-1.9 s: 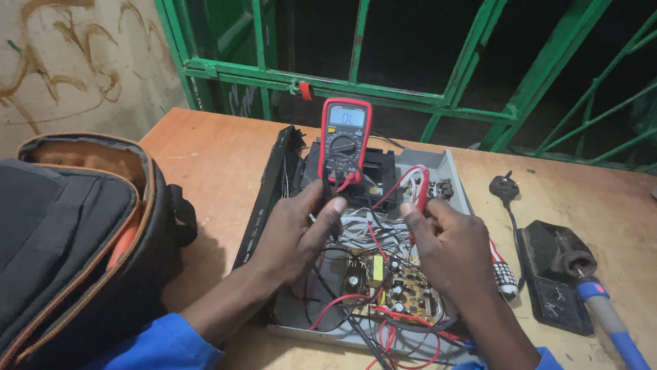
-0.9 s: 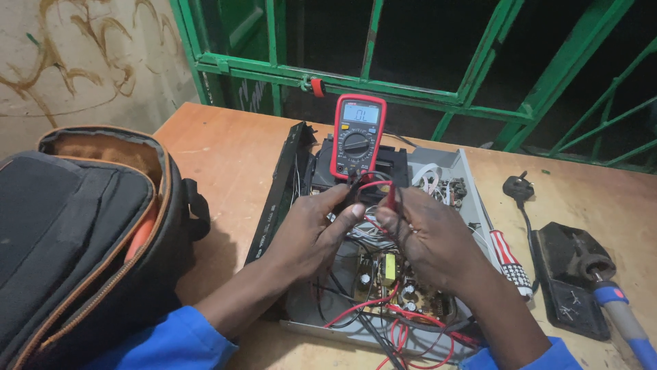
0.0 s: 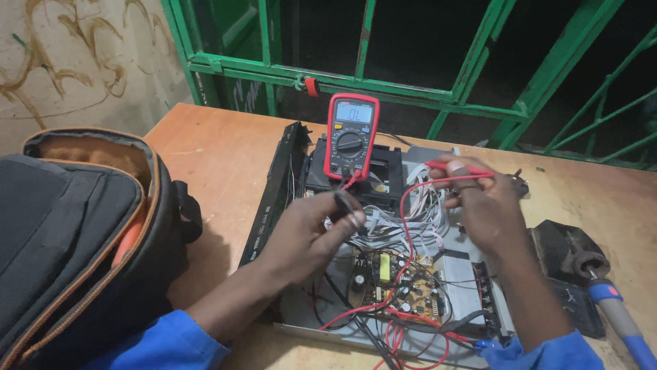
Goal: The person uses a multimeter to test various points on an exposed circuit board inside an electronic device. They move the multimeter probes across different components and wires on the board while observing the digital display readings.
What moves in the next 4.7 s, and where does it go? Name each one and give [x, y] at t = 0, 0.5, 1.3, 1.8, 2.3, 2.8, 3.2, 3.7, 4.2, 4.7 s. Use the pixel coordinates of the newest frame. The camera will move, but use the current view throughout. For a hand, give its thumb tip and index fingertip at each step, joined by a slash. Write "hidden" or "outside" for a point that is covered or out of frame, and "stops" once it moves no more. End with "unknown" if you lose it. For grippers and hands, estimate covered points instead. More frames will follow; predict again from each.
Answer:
red multimeter probe with lead: [450, 168] [400, 171] [395, 173] [393, 175] [392, 174] [392, 175] [393, 175] [390, 179] [383, 186] [415, 188]
black multimeter probe with lead: [344, 203] [346, 223] [346, 222] [348, 221] [347, 221] [349, 221] [349, 221] [350, 220] [348, 214] [382, 184]
left hand: [361, 215]/[364, 219] [362, 230]/[363, 240] [359, 227]/[363, 237] [360, 229]/[364, 236] [357, 229]/[362, 237] [357, 231]/[363, 236] [357, 230]/[363, 235] [357, 231]/[362, 238] [359, 226]/[362, 234] [389, 197]/[389, 195]
right hand: [450, 164]/[438, 156] [409, 175]/[397, 166] [405, 181]/[390, 165] [396, 186]/[379, 169] [403, 184]/[389, 168] [407, 186]/[392, 169] [407, 188]/[392, 171] [400, 189]/[385, 167] [391, 205]/[380, 177] [431, 202]/[412, 175]

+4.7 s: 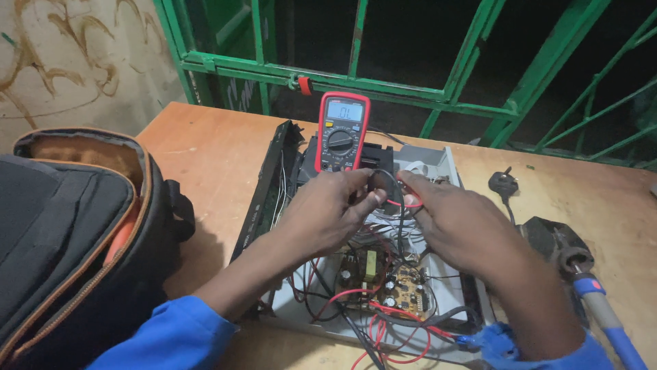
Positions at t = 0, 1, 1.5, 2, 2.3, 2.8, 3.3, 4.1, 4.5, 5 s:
red multimeter probe with lead: [403, 188] [397, 196] [309, 96] [374, 176] [377, 193] [356, 209] [345, 221] [307, 124] [338, 195] [348, 194]
black multimeter probe with lead: [370, 185] [377, 197] [328, 105] [378, 200] [376, 212] [344, 228] [340, 229] [316, 148] [326, 202] [350, 185]
left hand: [377, 198]/[377, 196] [392, 197]/[390, 198] [279, 83]/[298, 91] [375, 179]/[378, 188] [376, 193]/[377, 205] [344, 241]/[354, 236] [343, 266]/[351, 236] [297, 150]/[299, 135] [315, 214]/[324, 203] [334, 196]/[339, 174]
right hand: [419, 203]/[401, 175] [408, 211]/[404, 180] [381, 333]/[378, 290] [367, 290]/[376, 274] [359, 305]/[367, 283] [373, 287]/[372, 274] [365, 291]/[370, 295] [357, 195]/[354, 198] [338, 314]/[359, 298] [402, 189]/[403, 197]

